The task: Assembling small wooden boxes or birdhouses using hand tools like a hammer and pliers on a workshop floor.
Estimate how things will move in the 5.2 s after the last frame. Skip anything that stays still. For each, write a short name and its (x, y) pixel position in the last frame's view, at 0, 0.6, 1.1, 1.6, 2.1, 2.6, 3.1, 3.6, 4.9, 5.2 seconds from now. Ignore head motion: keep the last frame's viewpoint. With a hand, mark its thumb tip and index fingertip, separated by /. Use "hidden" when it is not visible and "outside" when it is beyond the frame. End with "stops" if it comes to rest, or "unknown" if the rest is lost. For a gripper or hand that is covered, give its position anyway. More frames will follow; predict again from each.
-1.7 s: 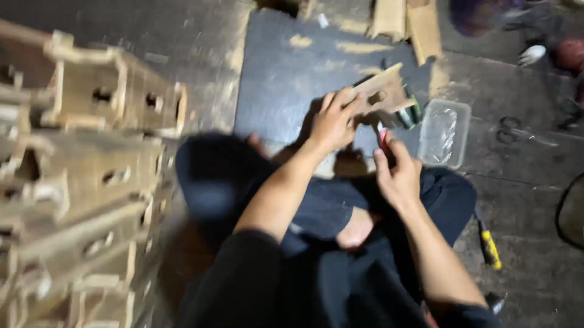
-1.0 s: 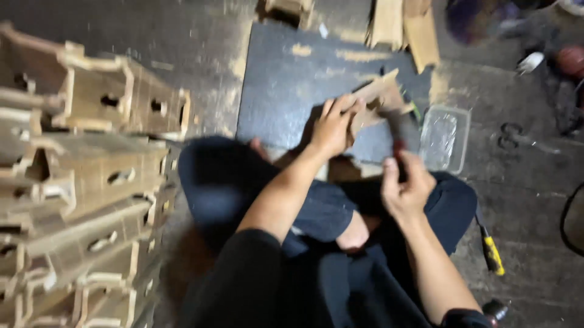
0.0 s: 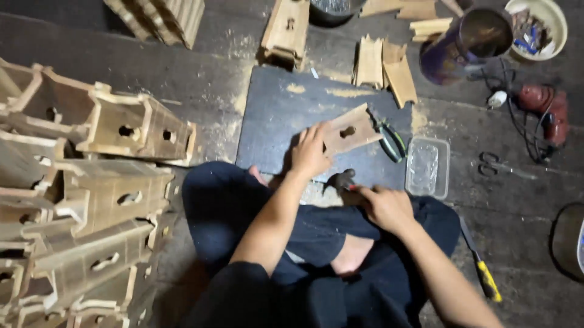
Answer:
wooden box with keyhole cutouts: (348, 132) (348, 130) (350, 134) (353, 139) stops
left hand: (330, 160)/(327, 126) (331, 157)/(323, 125) (333, 160)/(325, 130) (337, 164)/(330, 133) (337, 167)/(331, 135) (337, 167)/(332, 135) (338, 169)/(332, 136) (345, 170)/(340, 132) (344, 168)/(347, 137) (343, 168)/(347, 138)
right hand: (365, 204)/(359, 192) (410, 172)/(418, 169) (429, 163)/(436, 162) (366, 154)/(366, 151) (365, 155)/(367, 156) (366, 154)/(366, 155) (364, 153)/(364, 154) (388, 154)/(387, 155) (361, 154)/(359, 144) (356, 149)/(355, 145)

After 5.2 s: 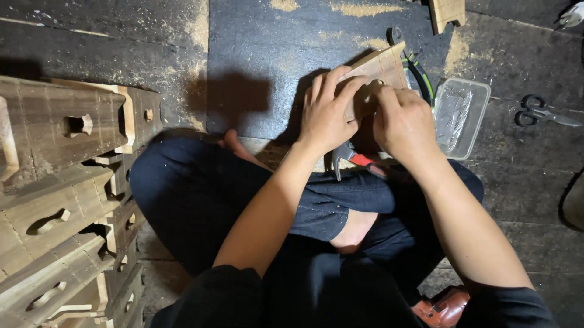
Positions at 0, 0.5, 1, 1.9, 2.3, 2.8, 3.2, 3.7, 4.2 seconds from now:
wooden box with keyhole cutouts: (372, 84) (378, 82) (375, 87) (374, 88) (376, 84) (377, 80) (382, 69) (378, 65) (380, 75)
red-handled claw hammer: (361, 160) (361, 160) (361, 160) (357, 162) (433, 129) (428, 129) (412, 123) (427, 124) (443, 155)
left hand: (354, 121)/(365, 81) (358, 116)/(366, 82) (355, 121)/(362, 87) (356, 121)/(365, 92) (352, 111)/(357, 99) (357, 113)/(363, 92) (360, 108)/(365, 90) (358, 104)/(363, 84) (357, 110)/(364, 86)
right hand: (378, 104)/(378, 99) (394, 106)/(390, 107) (388, 108)/(381, 111) (365, 175)/(368, 156) (427, 157)/(441, 136) (421, 154)/(430, 130) (417, 150)/(425, 132) (429, 152)/(432, 135) (429, 166)/(439, 151)

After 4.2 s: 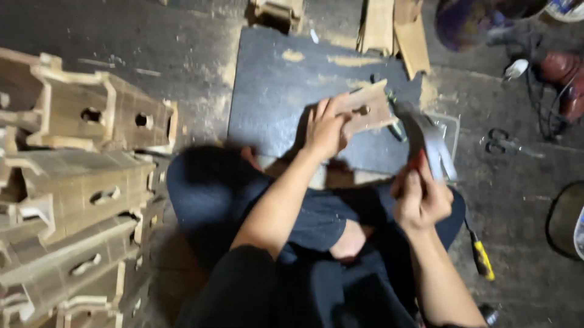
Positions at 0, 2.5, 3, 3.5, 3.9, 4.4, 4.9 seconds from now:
wooden box with keyhole cutouts: (364, 109) (277, 242) (230, 187) (205, 121) (231, 141) (224, 173) (295, 226)
red-handled claw hammer: (419, 161) (353, 160) stops
left hand: (348, 138)/(353, 118) (297, 268)/(257, 239) (264, 219)/(194, 185) (247, 156)/(172, 117) (281, 173)/(210, 132) (170, 177)/(204, 160) (298, 258)/(248, 227)

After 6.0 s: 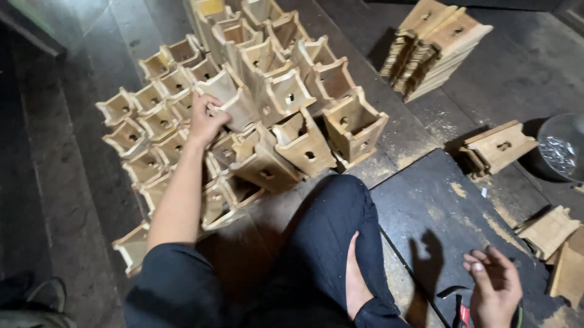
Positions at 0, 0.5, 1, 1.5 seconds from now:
wooden box with keyhole cutouts: (228, 102) (245, 100) hidden hidden
left hand: (228, 120)/(218, 111) (240, 116)/(230, 94) (314, 127)/(321, 123) (444, 327)/(428, 315)
right hand: (478, 269)/(490, 253) (465, 282)/(478, 266) (454, 295)/(498, 299) (480, 289)/(511, 286)

